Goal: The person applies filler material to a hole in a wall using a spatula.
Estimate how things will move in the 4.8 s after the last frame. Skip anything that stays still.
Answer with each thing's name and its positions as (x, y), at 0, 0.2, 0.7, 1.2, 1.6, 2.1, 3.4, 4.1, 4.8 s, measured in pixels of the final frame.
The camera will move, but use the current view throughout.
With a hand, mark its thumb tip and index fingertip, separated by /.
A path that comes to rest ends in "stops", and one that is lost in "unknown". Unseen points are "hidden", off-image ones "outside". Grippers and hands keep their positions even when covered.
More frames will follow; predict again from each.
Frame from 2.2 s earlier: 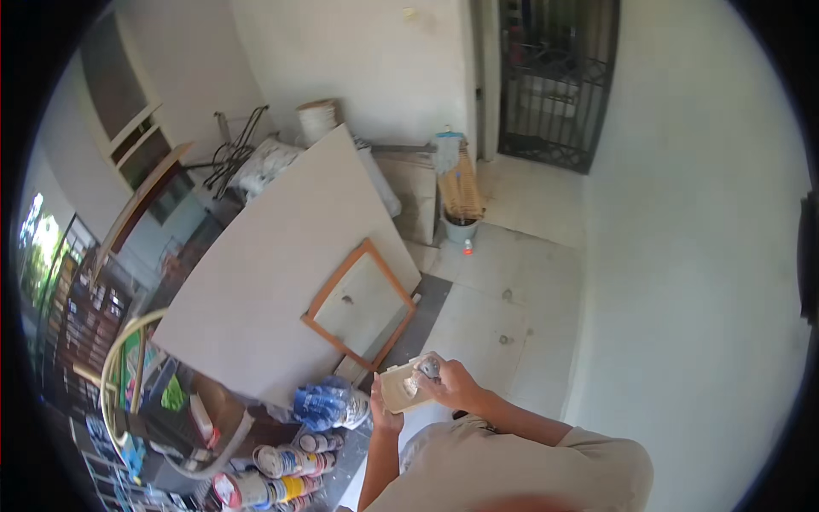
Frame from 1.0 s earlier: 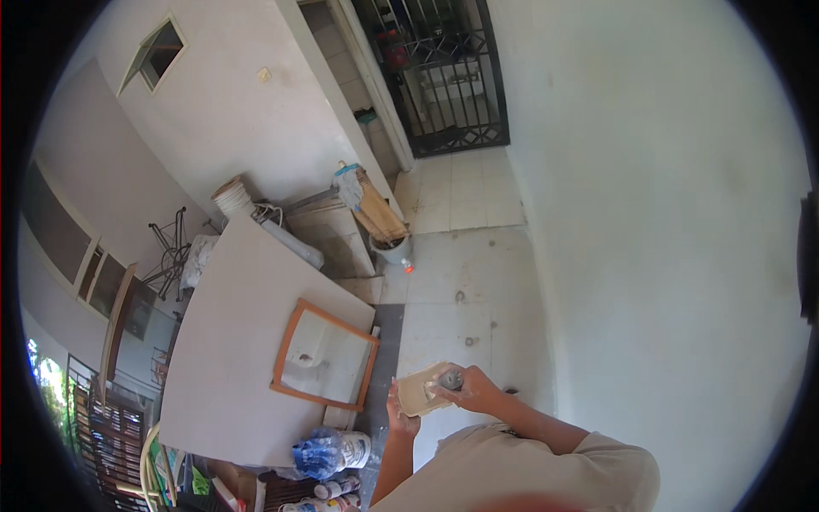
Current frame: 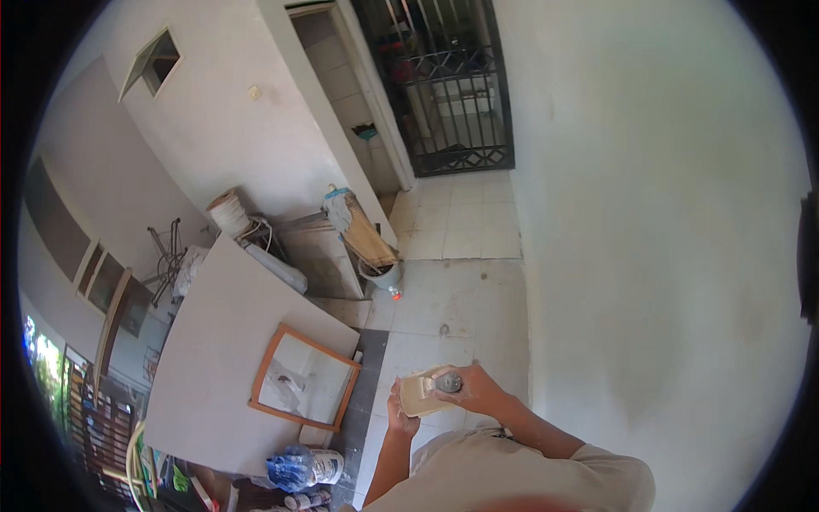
beige plastic filler container: (426, 390) (423, 391) (376, 422) (334, 479) (316, 500) (318, 473) (319, 436) (355, 497) (369, 475)
gray-handled putty spatula: (442, 383) (434, 382) (370, 422) (312, 484) (298, 504) (300, 475) (304, 427) (353, 502) (372, 502)
left hand: (393, 382)/(412, 376) (389, 383)/(408, 376) (347, 424)/(366, 412) (310, 481)/(325, 469) (296, 509)/(305, 494) (300, 484)/(309, 471) (299, 451)/(308, 435) (330, 503)/(340, 492) (347, 480)/(363, 467)
right hand: (432, 395)/(437, 380) (422, 395)/(427, 380) (365, 431)/(366, 421) (311, 492)/(309, 486) (295, 509)/(296, 504) (295, 479)/(297, 475) (300, 432)/(302, 430) (366, 503)/(344, 506) (386, 495)/(384, 491)

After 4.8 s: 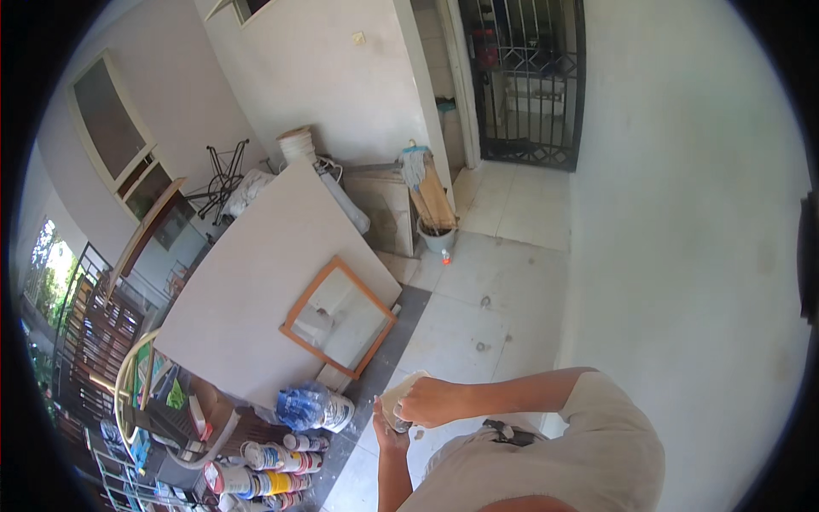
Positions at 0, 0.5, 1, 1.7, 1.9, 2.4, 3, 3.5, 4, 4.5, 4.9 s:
beige plastic filler container: (397, 401) (451, 312) (498, 276) (534, 194) (531, 178) (535, 164) (553, 148) (569, 136) (570, 131) (578, 140) (583, 140)
gray-handled putty spatula: (401, 422) (452, 338) (507, 273) (539, 179) (535, 159) (552, 132) (573, 135) (583, 134) (577, 122) stops
left hand: (373, 401)/(393, 392) (423, 318)/(442, 311) (478, 269)/(492, 268) (518, 181)/(527, 187) (523, 165)/(531, 172) (522, 149)/(530, 155) (546, 135)/(553, 143) (561, 124)/(567, 133) (567, 120)/(571, 130) (585, 131)/(587, 141) (596, 134)/(593, 144)
right hand: (418, 416)/(418, 410) (467, 333)/(468, 330) (521, 278)/(517, 272) (546, 183)/(547, 180) (543, 163)/(544, 160) (550, 132)/(556, 136) (571, 132)/(575, 138) (584, 132)/(583, 138) (574, 118)/(576, 125) (584, 120)/(581, 126) (578, 122)/(576, 128)

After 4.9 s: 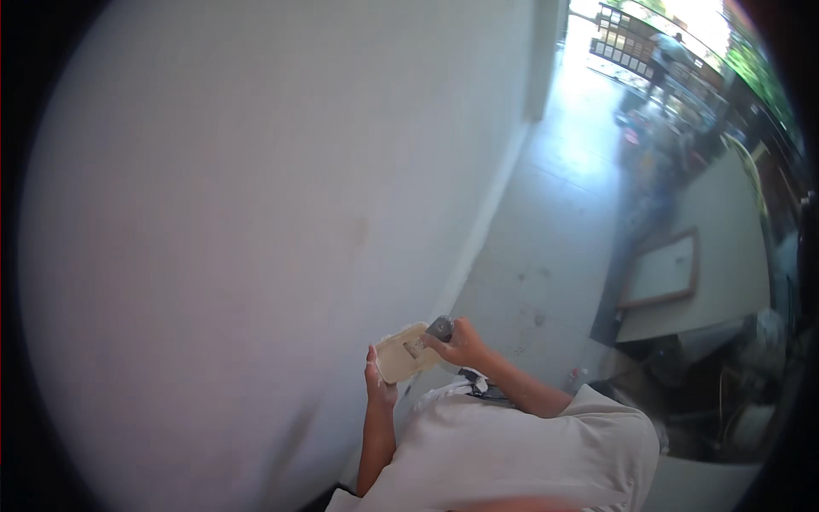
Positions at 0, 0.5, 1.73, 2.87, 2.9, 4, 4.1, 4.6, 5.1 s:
beige plastic filler container: (406, 353) (412, 367) (527, 162) (523, 89) (522, 91) (526, 105) (522, 107) (532, 143) (498, 157)
gray-handled putty spatula: (430, 337) (431, 365) (551, 140) (540, 66) (539, 68) (525, 80) (523, 82) (526, 116) (489, 131)
left hand: (370, 349)/(388, 339) (377, 351)/(399, 347) (506, 145)/(517, 152) (513, 87)/(511, 91) (511, 89)/(510, 92) (524, 110)/(519, 112) (521, 113)/(515, 116) (532, 150)/(524, 151) (501, 167)/(492, 169)
right hand: (427, 338)/(432, 338) (423, 369)/(435, 368) (548, 140)/(549, 141) (540, 67)/(538, 66) (538, 68)/(536, 68) (527, 80)/(524, 81) (524, 82)/(521, 83) (524, 114)/(523, 118) (485, 126)/(484, 130)

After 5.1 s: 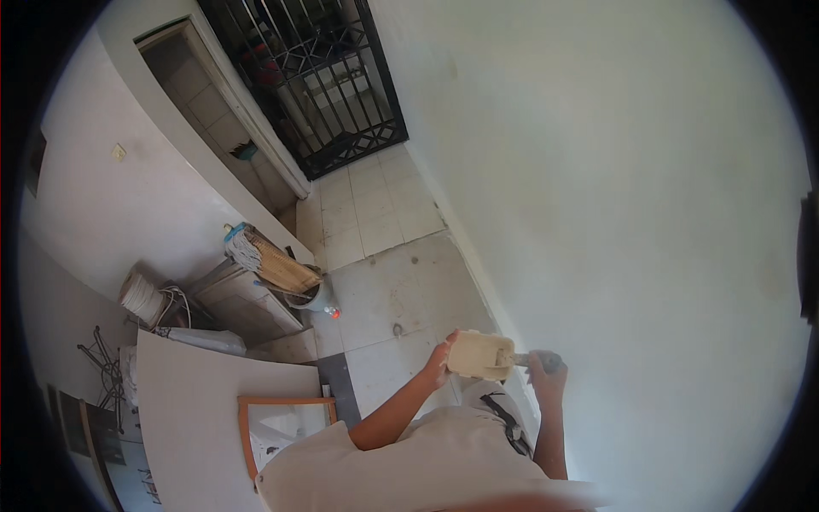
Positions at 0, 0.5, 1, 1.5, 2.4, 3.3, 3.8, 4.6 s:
beige plastic filler container: (481, 355) (450, 275) (431, 196) (425, 175) (429, 184) (432, 190) (429, 194) (438, 206)
gray-handled putty spatula: (525, 360) (495, 263) (462, 186) (450, 169) (448, 159) (450, 188) (454, 189) (430, 180)
left hand: (455, 331)/(472, 335) (418, 258)/(435, 260) (409, 174)/(422, 187) (412, 147)/(427, 161) (425, 154)/(438, 170) (431, 160)/(441, 174) (434, 162)/(444, 178) (442, 177)/(450, 190)
right hand: (532, 354)/(531, 356) (496, 261)/(499, 269) (468, 177)/(466, 187) (457, 160)/(458, 172) (450, 157)/(457, 160) (448, 202)/(454, 192) (457, 187)/(462, 200) (431, 175)/(428, 190)

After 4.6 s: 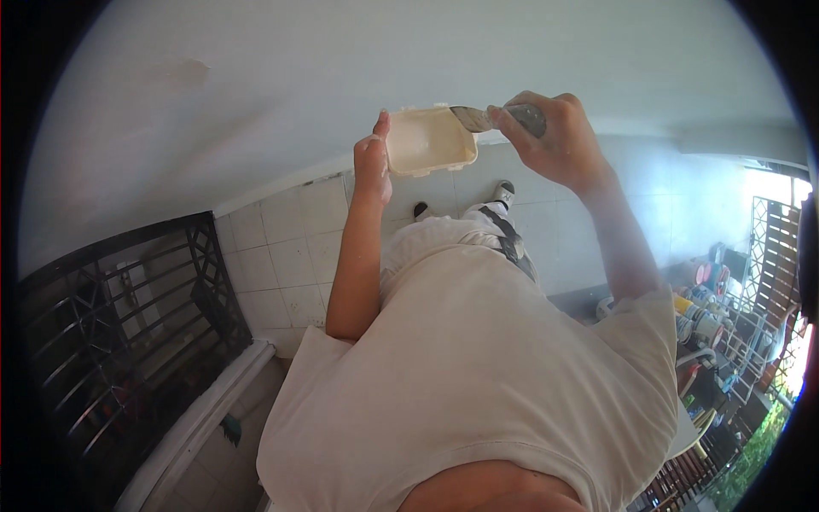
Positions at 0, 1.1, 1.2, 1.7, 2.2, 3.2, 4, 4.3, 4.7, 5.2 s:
beige plastic filler container: (430, 140) (439, 139) (439, 139) (429, 136) (456, 126) (606, 158) (681, 162) (688, 170) (692, 158) (684, 156)
gray-handled putty spatula: (499, 119) (509, 146) (516, 150) (500, 167) (523, 150) (630, 191) (710, 201) (725, 203) (730, 186) (722, 185)
left hand: (385, 121)/(395, 119) (392, 109)/(385, 143) (391, 110)/(396, 136) (379, 117)/(401, 114) (414, 104)/(433, 105) (596, 127)/(596, 138) (676, 136)/(673, 145) (683, 146)/(678, 150) (687, 137)/(680, 138) (677, 137)/(672, 135)
right hand: (498, 112)/(518, 129) (538, 133)/(530, 147) (549, 144)/(538, 158) (546, 169)/(524, 174) (557, 159)/(539, 162) (645, 202)/(633, 199) (716, 213)/(709, 210) (728, 208)/(727, 208) (730, 186)/(731, 191) (721, 181)/(724, 189)

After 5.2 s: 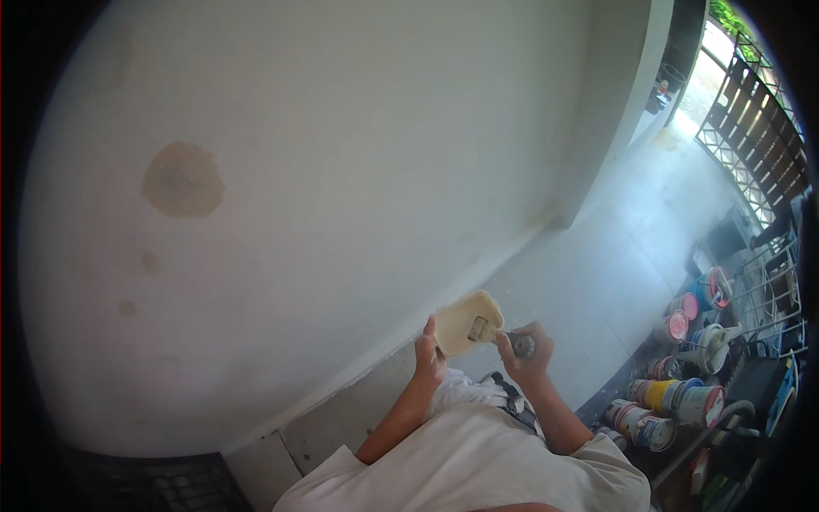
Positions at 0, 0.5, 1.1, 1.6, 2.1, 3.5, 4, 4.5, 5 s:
beige plastic filler container: (467, 323) (488, 313) (483, 265) (492, 271) (504, 261) (512, 266) (492, 245) (486, 250) (526, 245)
gray-handled putty spatula: (504, 338) (518, 334) (499, 282) (508, 287) (516, 278) (515, 286) (489, 263) (483, 272) (529, 258)
left hand: (426, 325)/(440, 314) (454, 302)/(470, 301) (453, 249)/(466, 258) (467, 247)/(481, 256) (475, 240)/(494, 246) (488, 242)/(507, 248) (466, 223)/(486, 230) (460, 227)/(478, 235) (502, 221)/(519, 229)
right hand: (497, 337)/(514, 338) (519, 331)/(531, 337) (502, 278)/(518, 293) (510, 278)/(521, 292) (507, 282)/(526, 285) (499, 293)/(518, 288) (485, 286)/(506, 267) (533, 272)/(540, 270) (517, 283)/(530, 251)

